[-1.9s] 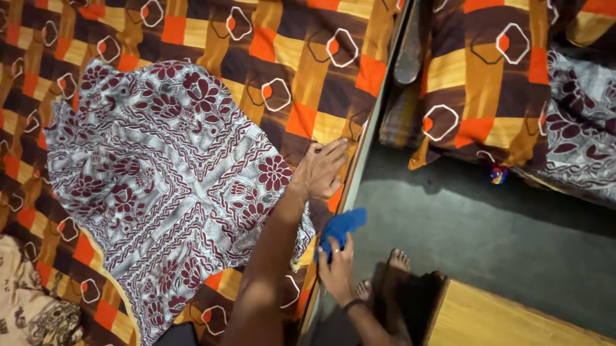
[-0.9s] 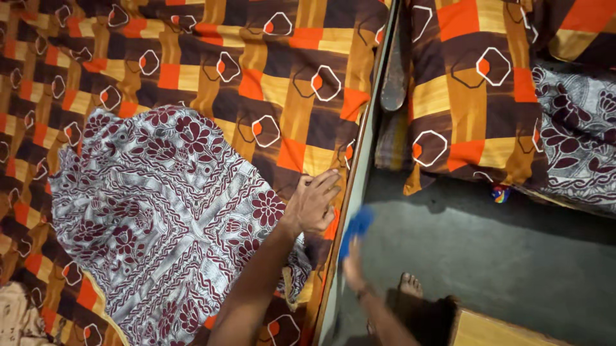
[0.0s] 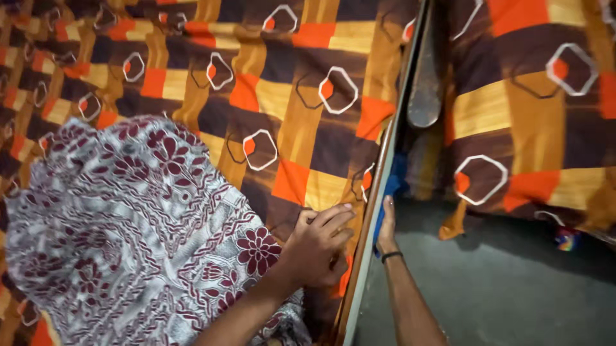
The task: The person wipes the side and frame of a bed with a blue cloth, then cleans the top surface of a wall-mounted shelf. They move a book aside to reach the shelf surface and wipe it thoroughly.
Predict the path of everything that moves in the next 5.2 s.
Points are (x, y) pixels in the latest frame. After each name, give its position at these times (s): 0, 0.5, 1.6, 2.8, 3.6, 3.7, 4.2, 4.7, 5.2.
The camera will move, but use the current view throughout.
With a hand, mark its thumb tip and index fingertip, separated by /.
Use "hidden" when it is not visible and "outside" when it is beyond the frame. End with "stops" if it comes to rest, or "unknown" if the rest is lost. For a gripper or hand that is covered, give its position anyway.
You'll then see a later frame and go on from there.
blue cloth: (394, 183) (371, 319) (378, 165) (415, 96) (405, 97) (410, 93) outside outside (434, 11)
orange and brown checked pillow: (534, 111) (534, 111) (534, 111) (534, 111) (534, 111) (534, 111) (590, 60) outside outside
left hand: (342, 257)/(350, 234) (341, 246)/(348, 228) (327, 281)/(331, 254) (358, 86)/(366, 38) (361, 89)/(369, 44) (362, 90)/(370, 43) (364, 89)/(370, 46) (366, 91)/(373, 51) (366, 87)/(374, 44)
right hand: (389, 198)/(376, 193) (381, 265)/(371, 262) (362, 179)/(380, 160) (393, 84)/(405, 87) (397, 94)/(412, 93) (408, 76)/(424, 75) outside outside (397, 46)/(408, 32)

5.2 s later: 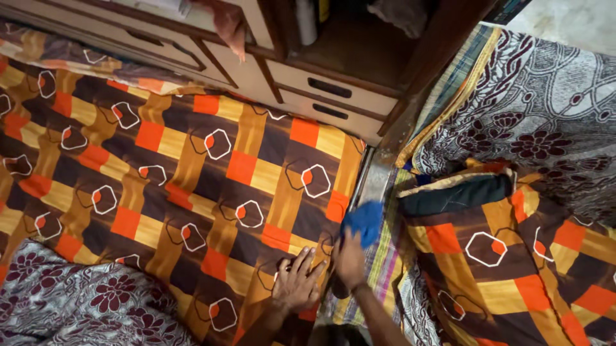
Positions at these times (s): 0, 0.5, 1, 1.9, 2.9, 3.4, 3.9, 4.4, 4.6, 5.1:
blue cloth: (364, 222) (377, 170) (355, 253) outside outside outside outside outside outside outside
left hand: (315, 284)/(324, 261) (316, 284)/(323, 260) (318, 282)/(326, 257) (380, 343)/(381, 324) outside outside outside outside outside outside
right hand: (339, 238)/(347, 228) (363, 169)/(374, 161) (332, 263)/(344, 250) outside outside outside outside outside outside outside

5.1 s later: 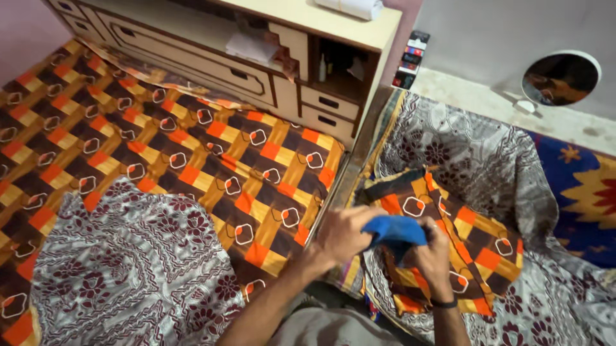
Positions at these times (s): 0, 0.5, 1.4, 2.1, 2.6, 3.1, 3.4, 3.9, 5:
blue cloth: (396, 234) (369, 252) (362, 239) (356, 164) (363, 73) (357, 35) outside outside outside
left hand: (375, 226)/(385, 213) (382, 193)/(380, 162) (328, 235)/(350, 236) (334, 133)/(337, 129) (334, 22)/(330, 28) outside outside outside outside
right hand: (413, 230)/(411, 229) (404, 276)/(379, 249) (408, 234)/(381, 230) (386, 176)/(376, 174) (419, 91)/(418, 92) (392, 62)/(393, 50) (377, 13)/(373, 7) outside outside

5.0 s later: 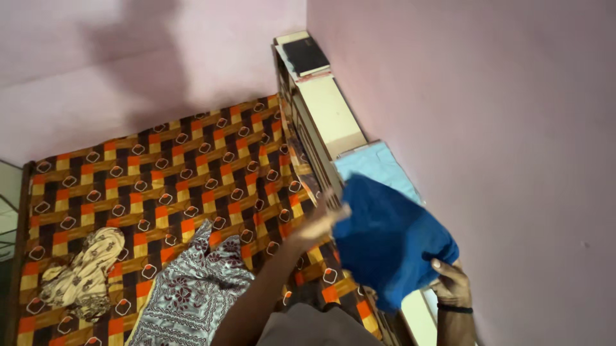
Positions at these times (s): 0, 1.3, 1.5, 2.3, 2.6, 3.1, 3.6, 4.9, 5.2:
blue cloth: (392, 240) (307, 66) (307, 61) (301, 20) (297, 36) (314, 58) (317, 58) (333, 76) (333, 71)
left hand: (346, 205)/(330, 186) (273, 53)/(268, 36) (277, 35)/(274, 16) (287, 3)/(288, 0) (297, 14)/(299, 13) (305, 59)/(316, 56) (307, 63)/(316, 60) (333, 64)/(333, 65) (333, 64)/(336, 70)
right hand: (431, 263)/(425, 244) (333, 77)/(338, 79) (331, 70)/(351, 70) (317, 38)/(322, 38) (311, 47)/(317, 53) (311, 55)/(319, 60) (314, 54)/(321, 57) (338, 80)/(346, 81) (336, 63)/(346, 66)

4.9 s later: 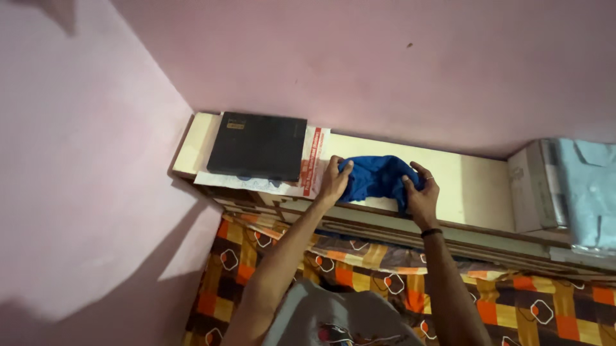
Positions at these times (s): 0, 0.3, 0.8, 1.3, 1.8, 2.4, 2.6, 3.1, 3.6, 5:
blue cloth: (378, 179) (402, 178) (369, 180) (381, 172) (379, 172) (380, 167) (384, 171) (383, 179) (382, 188) (465, 195)
black book with white plastic bag: (258, 146) (258, 146) (258, 146) (258, 146) (261, 140) (268, 147) (268, 144) (402, 146) outside (491, 195)
left hand: (353, 164)/(343, 163) (368, 166)/(368, 167) (317, 188)/(311, 178) (222, 153)/(205, 156) (213, 165)/(218, 163) (234, 166)/(243, 162) (239, 163)/(247, 156) (331, 161)/(327, 139) outside (283, 172)/(274, 156)
right hand: (405, 178)/(412, 167) (426, 170)/(439, 156) (371, 178)/(395, 160) (355, 180)/(376, 155) (352, 181)/(374, 156) (350, 178)/(372, 153) (354, 181)/(376, 154) (351, 194)/(375, 167) (352, 195)/(379, 169) (444, 196)/(479, 181)

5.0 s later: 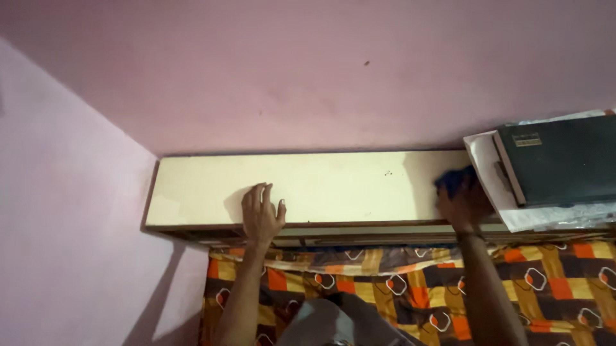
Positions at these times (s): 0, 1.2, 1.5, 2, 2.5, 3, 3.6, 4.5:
blue cloth: (457, 185) (446, 207) (405, 175) (324, 224) (453, 202) (289, 218) (313, 206) (208, 176)
left hand: (281, 199)/(269, 185) (276, 202)/(274, 200) (271, 206)/(269, 201) (269, 198)/(266, 193) (277, 205)/(275, 198) (258, 194)/(249, 188) (349, 217)/(343, 193) (239, 168)/(227, 149)
right hand: (439, 190)/(467, 169) (425, 209)/(444, 185) (377, 166)/(403, 153) (310, 249)/(309, 219) (428, 203)/(446, 178) (288, 225)/(283, 201) (366, 185)/(369, 188) (364, 182)/(370, 181)

